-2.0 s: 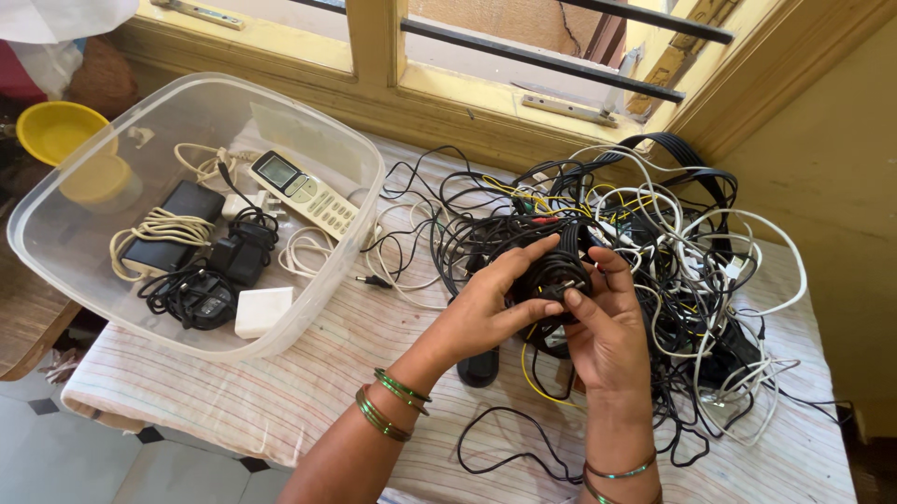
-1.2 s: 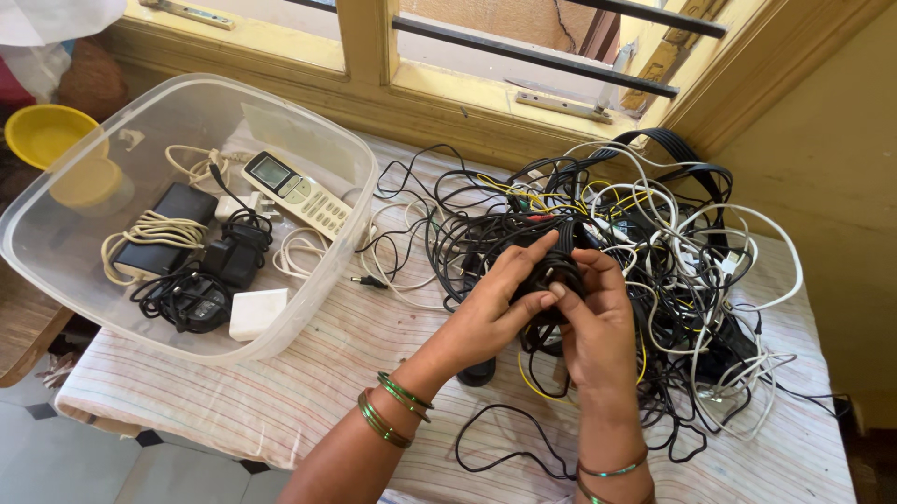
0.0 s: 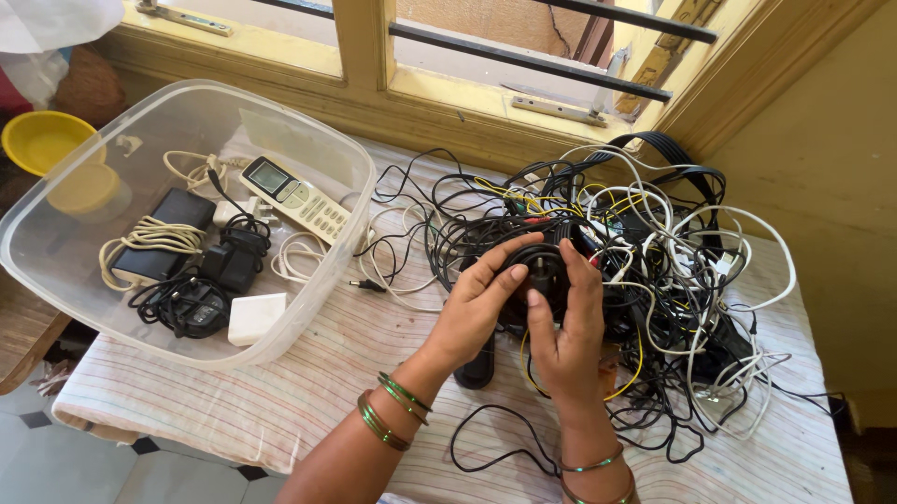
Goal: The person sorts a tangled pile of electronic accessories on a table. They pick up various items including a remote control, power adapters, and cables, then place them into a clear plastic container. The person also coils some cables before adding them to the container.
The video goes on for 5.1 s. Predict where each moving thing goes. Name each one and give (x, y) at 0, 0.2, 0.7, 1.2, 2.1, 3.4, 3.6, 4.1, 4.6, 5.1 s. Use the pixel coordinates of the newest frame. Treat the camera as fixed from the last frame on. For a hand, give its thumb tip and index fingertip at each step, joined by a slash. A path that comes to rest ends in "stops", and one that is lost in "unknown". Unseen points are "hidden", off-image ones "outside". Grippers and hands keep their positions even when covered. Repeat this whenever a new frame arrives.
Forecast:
coiled black power cord: (541, 277) (537, 276) (533, 270) (537, 276) (528, 285) (554, 290) (553, 294) (528, 286) (536, 285) (527, 285)
left hand: (524, 270)/(541, 239) (527, 273)/(538, 238) (523, 271)/(524, 237) (525, 278)/(528, 243) (523, 279)/(512, 259) (541, 295)/(559, 278) (542, 297)/(558, 281) (528, 290)/(529, 251) (521, 277)/(524, 256) (505, 260)/(519, 236)
right hand: (541, 294)/(566, 244) (550, 291)/(565, 245) (536, 283)/(559, 276) (552, 288)/(565, 292) (543, 301)/(558, 294) (559, 302)/(565, 252) (559, 305)/(569, 250) (525, 308)/(548, 262) (518, 307)/(563, 244) (522, 316)/(558, 251)

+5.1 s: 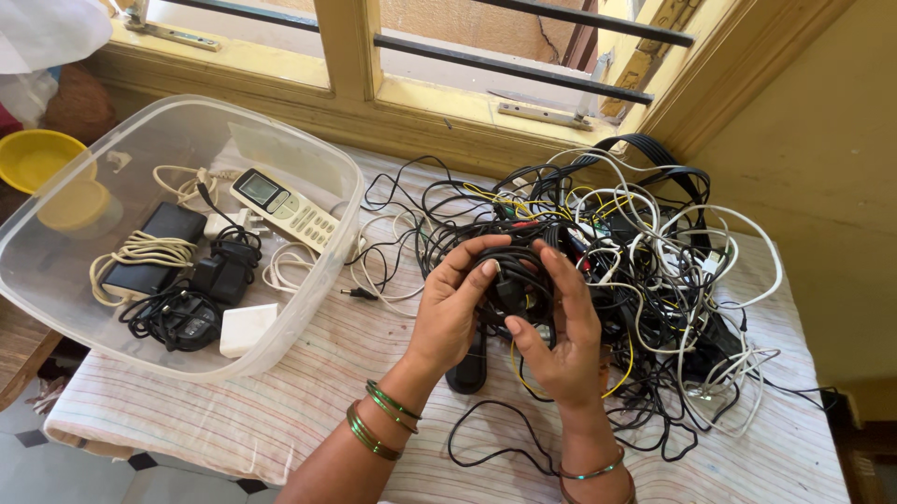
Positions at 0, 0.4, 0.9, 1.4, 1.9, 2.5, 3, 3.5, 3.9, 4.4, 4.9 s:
coiled black power cord: (514, 288) (507, 276) (499, 269) (505, 279) (511, 282) (511, 285) (504, 280) (516, 285) (529, 288) (517, 300) (495, 309)
left hand: (492, 265)/(505, 241) (491, 264)/(500, 229) (493, 268)/(488, 219) (490, 277)/(505, 236) (488, 284)/(511, 240) (492, 280)/(509, 236) (491, 266)/(499, 224) (497, 271)/(513, 232) (504, 276)/(524, 240) (526, 295)/(520, 274) (472, 249)/(492, 270)
right hand: (510, 320)/(543, 255) (523, 303)/(532, 281) (539, 292)/(533, 272) (518, 302)/(519, 283) (527, 297)/(532, 285) (525, 302)/(530, 291) (525, 304)/(538, 290) (560, 317)/(606, 246) (526, 303)/(538, 258) (512, 303)/(520, 269) (497, 324)/(505, 281)

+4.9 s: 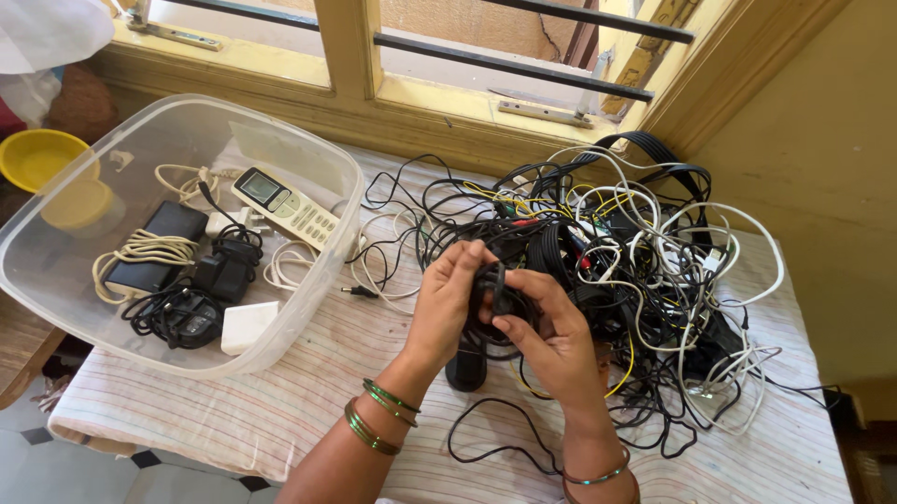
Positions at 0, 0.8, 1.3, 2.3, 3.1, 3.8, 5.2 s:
coiled black power cord: (495, 305) (460, 303) (484, 309) (497, 314) (481, 314) (481, 309) (493, 323)
left hand: (472, 245)/(492, 267) (419, 242)/(443, 260) (452, 258)/(462, 276) (474, 284)/(478, 293) (454, 243)/(474, 272) (457, 236)/(478, 266) (496, 273)/(513, 289)
right hand: (497, 320)/(504, 278) (501, 324)/(489, 293) (494, 338)/(488, 284) (489, 331)/(503, 288) (508, 337)/(496, 299) (548, 297)/(532, 288) (523, 311)/(523, 302)

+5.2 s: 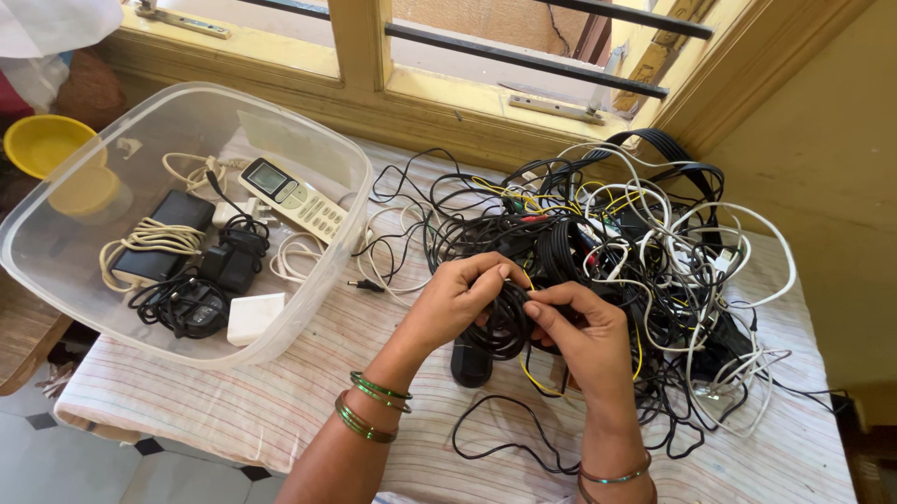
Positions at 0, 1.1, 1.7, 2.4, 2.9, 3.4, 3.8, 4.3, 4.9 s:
coiled black power cord: (500, 319) (502, 308) (496, 290) (539, 276) (534, 272) (522, 275) (515, 257) (292, 195) (289, 264)
left hand: (504, 269)/(522, 286) (505, 255)/(507, 275) (481, 240)/(496, 261) (526, 295)/(542, 248) (519, 281)/(525, 244) (520, 280)/(519, 228) (464, 224)/(466, 191) (467, 218)/(455, 191) (478, 220)/(481, 198)
right hand: (531, 308)/(532, 299) (577, 289)/(610, 267) (494, 327)/(489, 292) (534, 294)/(559, 250) (529, 286)/(564, 245) (548, 289)/(569, 245) (540, 266)/(561, 226) (321, 188)/(309, 148) (284, 246)/(267, 234)

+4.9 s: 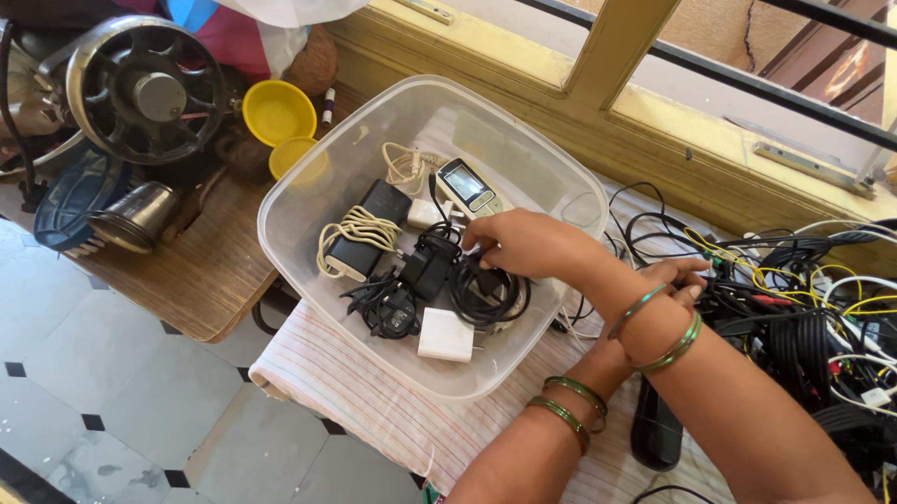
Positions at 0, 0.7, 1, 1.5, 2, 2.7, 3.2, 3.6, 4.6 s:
coiled black power cord: (489, 288) (507, 294) stops
thin yellow cable: outside outside outside outside outside (851, 448) (841, 446) outside outside
tangled bunch of black and white cables: (799, 322) (799, 322) (812, 371) (805, 379) (808, 374) (832, 365) (843, 379) (842, 380) (870, 406)
left hand: (699, 289)/(708, 264) (699, 291)/(710, 280) (726, 318)/(739, 309) (772, 390)/(793, 369) (693, 307)/(711, 293) (743, 332)/(769, 297) (748, 352)/(761, 309) (745, 332)/(739, 288) (769, 366)/(824, 344)
right hand: (486, 266)/(468, 247) (878, 343)/outside outside outside outside outside outside outside outside

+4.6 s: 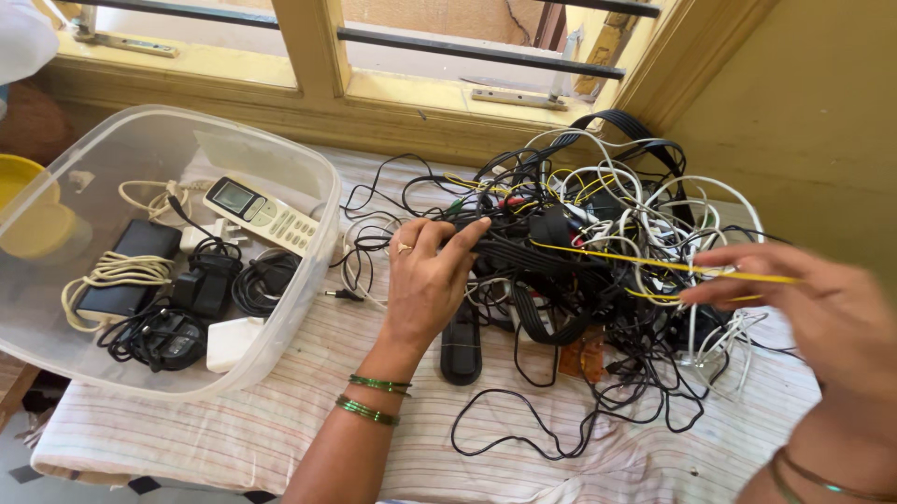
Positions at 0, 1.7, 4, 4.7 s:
thin yellow cable: (659, 265) (687, 240) (669, 226) (560, 290)
tangled bunch of black and white cables: (582, 259) (617, 264) stops
left hand: (474, 253)/(485, 219) (685, 6)/(697, 19) (569, 171)/(590, 198) (516, 214)/(532, 172)
right hand: (761, 265)/(728, 250) outside outside (507, 300)/(511, 295)

